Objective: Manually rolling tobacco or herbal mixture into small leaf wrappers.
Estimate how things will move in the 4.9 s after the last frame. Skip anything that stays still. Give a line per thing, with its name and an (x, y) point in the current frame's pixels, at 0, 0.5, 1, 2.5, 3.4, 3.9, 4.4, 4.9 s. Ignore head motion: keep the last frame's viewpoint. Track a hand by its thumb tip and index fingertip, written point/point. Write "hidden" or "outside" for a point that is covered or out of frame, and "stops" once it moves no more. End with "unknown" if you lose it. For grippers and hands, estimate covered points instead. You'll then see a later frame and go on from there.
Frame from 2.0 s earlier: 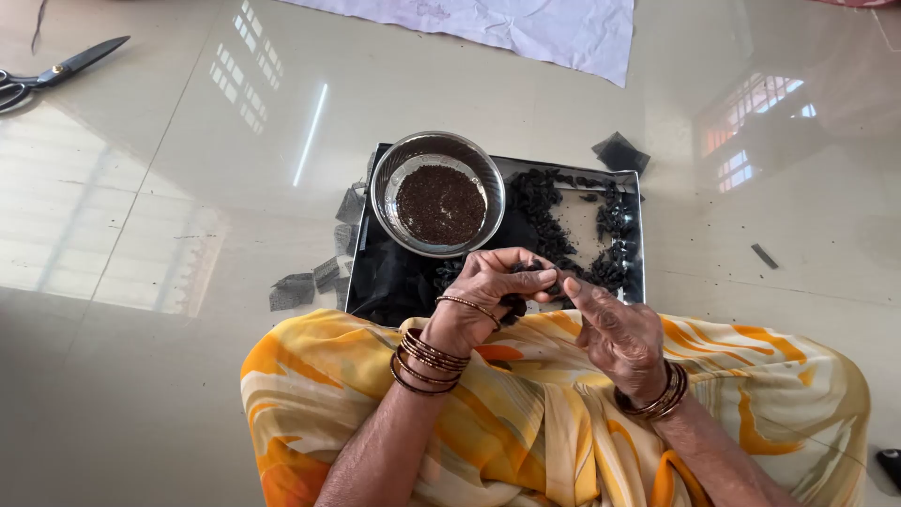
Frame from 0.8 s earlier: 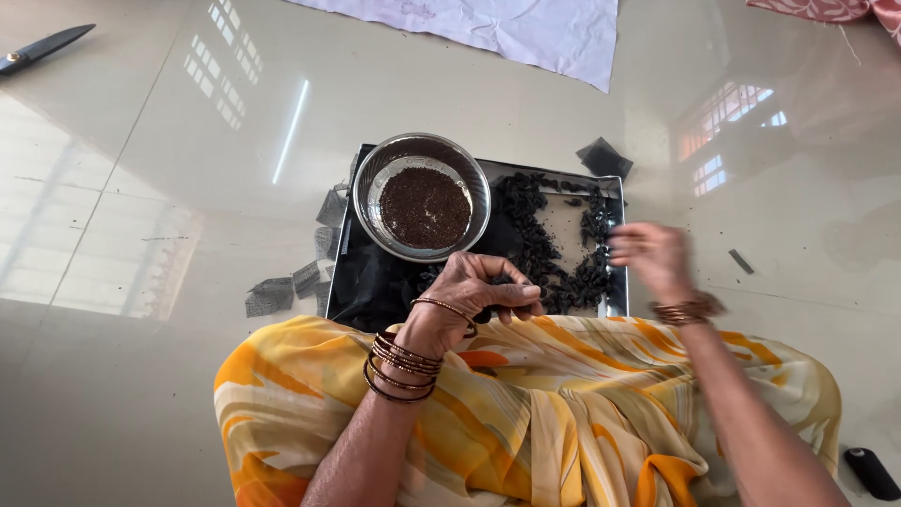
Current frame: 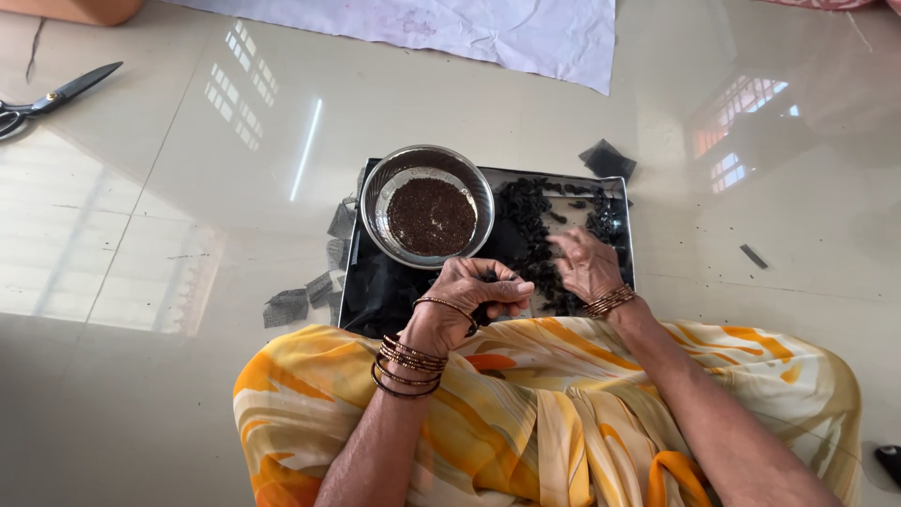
string of tied black bundles: (487, 301) (491, 293) (506, 281) (505, 291) (496, 295) (482, 294) (482, 289) (495, 306)
small black rolled wrapper: hidden (572, 233) (541, 272) hidden hidden hidden hidden hidden
left hand: (526, 286)/(514, 290) (533, 274)/(520, 278) (535, 278)/(530, 276) (532, 274)/(527, 277) (526, 280)/(520, 287) (515, 266)/(510, 271) (512, 258)/(507, 263) (533, 291)/(531, 287)
right hand: (567, 254)/(561, 241) (584, 240)/(584, 241) (569, 275)/(561, 269) (540, 296)/(540, 282) (543, 315)/(530, 310) (572, 297)/(558, 304) (566, 279)/(550, 286) (549, 316)/(523, 304)

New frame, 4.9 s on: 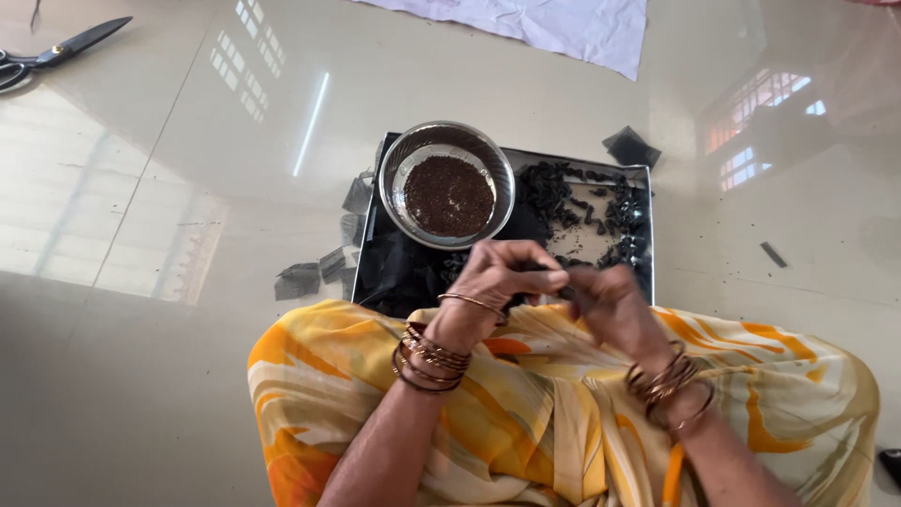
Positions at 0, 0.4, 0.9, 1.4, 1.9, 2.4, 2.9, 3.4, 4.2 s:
left hand: (560, 278)/(558, 275) (556, 275)/(553, 277) (558, 268)/(552, 265) (557, 283)/(553, 265) (556, 285)/(561, 273) (546, 265)/(549, 260) (530, 252)/(533, 248) (552, 277)/(548, 270) (552, 289)/(555, 284)
right hand: (569, 305)/(543, 292) (599, 263)/(583, 269) (605, 260)/(599, 224) (593, 292)/(566, 260) (588, 301)/(555, 273) (579, 309)/(550, 287) (658, 285)/(653, 275) (583, 290)/(574, 239) (605, 324)/(561, 289)

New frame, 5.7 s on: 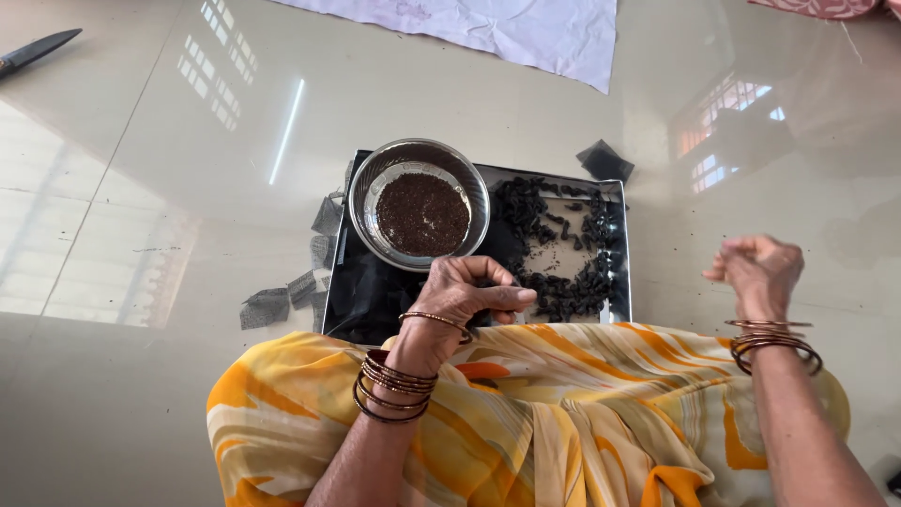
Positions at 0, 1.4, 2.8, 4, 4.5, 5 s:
string of tied black bundles: (483, 311) (503, 279) (494, 300) (481, 298) (500, 315) (505, 332)
left hand: (527, 295)/(511, 293) (536, 272)/(531, 266) (532, 275)/(524, 274) (514, 269)/(507, 270) (537, 293)/(535, 288) (546, 317)/(544, 320)
right hand: (727, 247)/(724, 244) (558, 268)/(552, 262) (538, 285)/(546, 276) (601, 260)/(579, 267) (545, 335)/(532, 333) (578, 307)/(569, 318)

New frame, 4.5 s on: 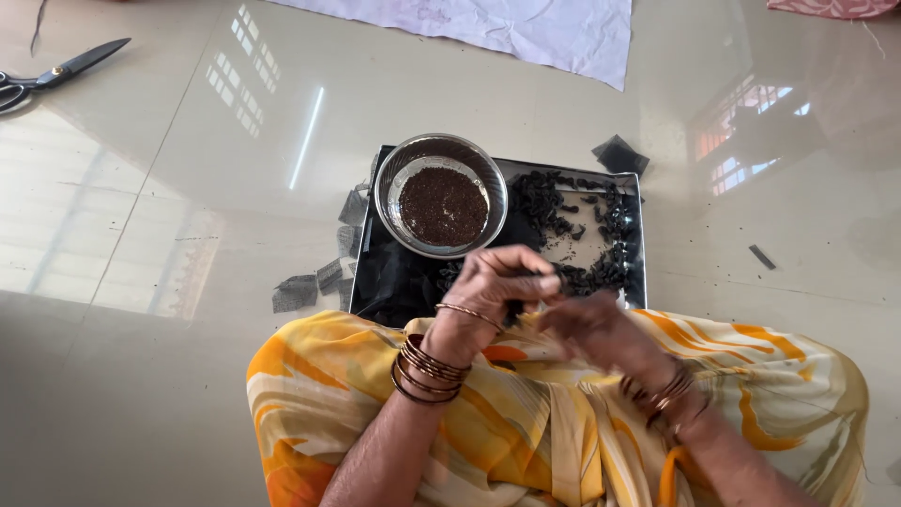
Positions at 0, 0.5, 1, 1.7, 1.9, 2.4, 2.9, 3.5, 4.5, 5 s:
string of tied black bundles: (515, 303) (521, 321) (514, 308) (518, 316) (522, 310) (491, 290) (492, 300) (500, 292) (504, 297) (511, 302)
left hand: (552, 282)/(549, 277) (561, 306)/(559, 309) (547, 296)/(541, 294) (553, 297)/(553, 297) (548, 287)/(551, 285) (512, 257)/(510, 255) (527, 281)/(521, 282) (538, 274)/(532, 275) (539, 282)/(532, 275) (544, 284)/(542, 283)
right hand: (560, 326)/(546, 324) (592, 300)/(583, 312) (585, 323)/(556, 271) (610, 339)/(571, 294) (606, 336)/(588, 292) (754, 288)/(756, 280) (713, 270)/(703, 261) (599, 254)/(581, 257) (567, 321)/(537, 268) (567, 307)/(559, 267)

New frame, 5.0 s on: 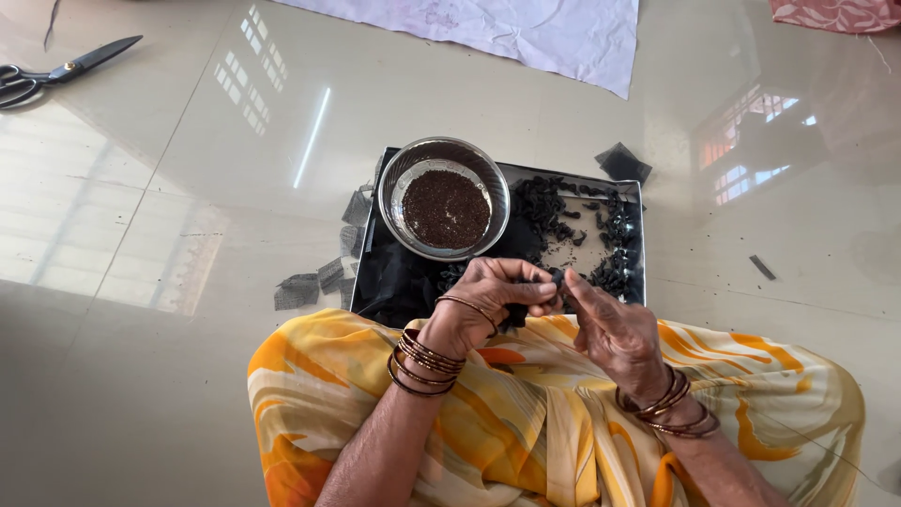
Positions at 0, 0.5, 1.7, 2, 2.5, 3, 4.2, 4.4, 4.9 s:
string of tied black bundles: (518, 307) (515, 305) (501, 314) (498, 308) (508, 303) (520, 298) (503, 310) (504, 312) (515, 318)
small black rolled wrapper: hidden hidden hidden hidden (587, 249) (551, 274) hidden hidden hidden
left hand: (551, 290)/(549, 289) (544, 280)/(539, 279) (535, 283)/(531, 289) (543, 289)/(523, 285) (540, 283)/(531, 281) (551, 284)/(547, 277) (536, 288)/(528, 289) (536, 294)/(529, 295) (552, 300)/(549, 298)
right hand: (573, 313)/(567, 274) (683, 269)/(691, 250) (576, 253)/(591, 244) (583, 255)/(589, 243) (596, 255)/(594, 246) (576, 289)/(569, 278) (596, 293)/(578, 295) (595, 289)/(577, 291) (549, 344)/(538, 353)

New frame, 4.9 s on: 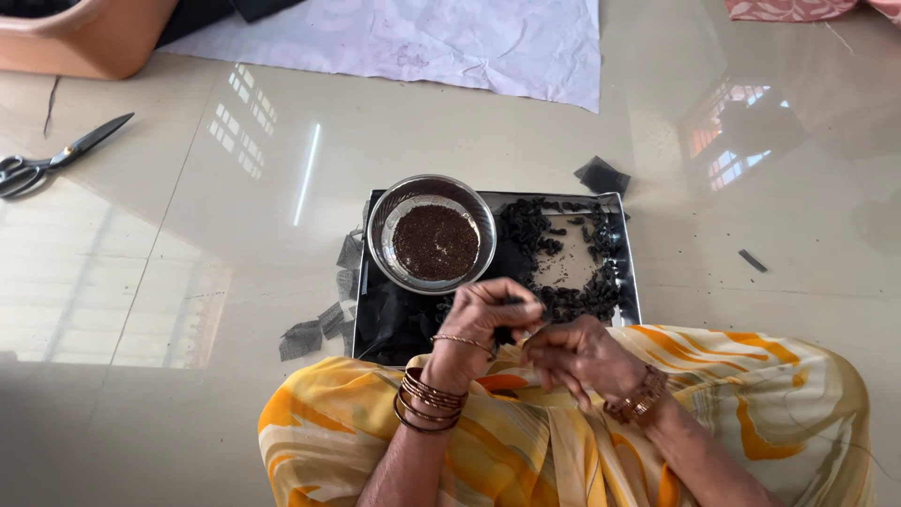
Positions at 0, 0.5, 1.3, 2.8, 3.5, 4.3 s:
string of tied black bundles: (504, 328) (513, 349) (514, 325) (505, 349) (502, 323) (492, 316)
left hand: (536, 307)/(534, 306) (544, 336)/(545, 334) (539, 313)/(537, 308) (542, 341)/(541, 332) (527, 301)/(526, 299) (517, 296)/(517, 299)
right hand: (541, 349)/(533, 360) (546, 308)/(536, 318) (589, 310)/(577, 270) (556, 349)/(533, 316) (597, 307)/(591, 293) (787, 274)/(810, 268)

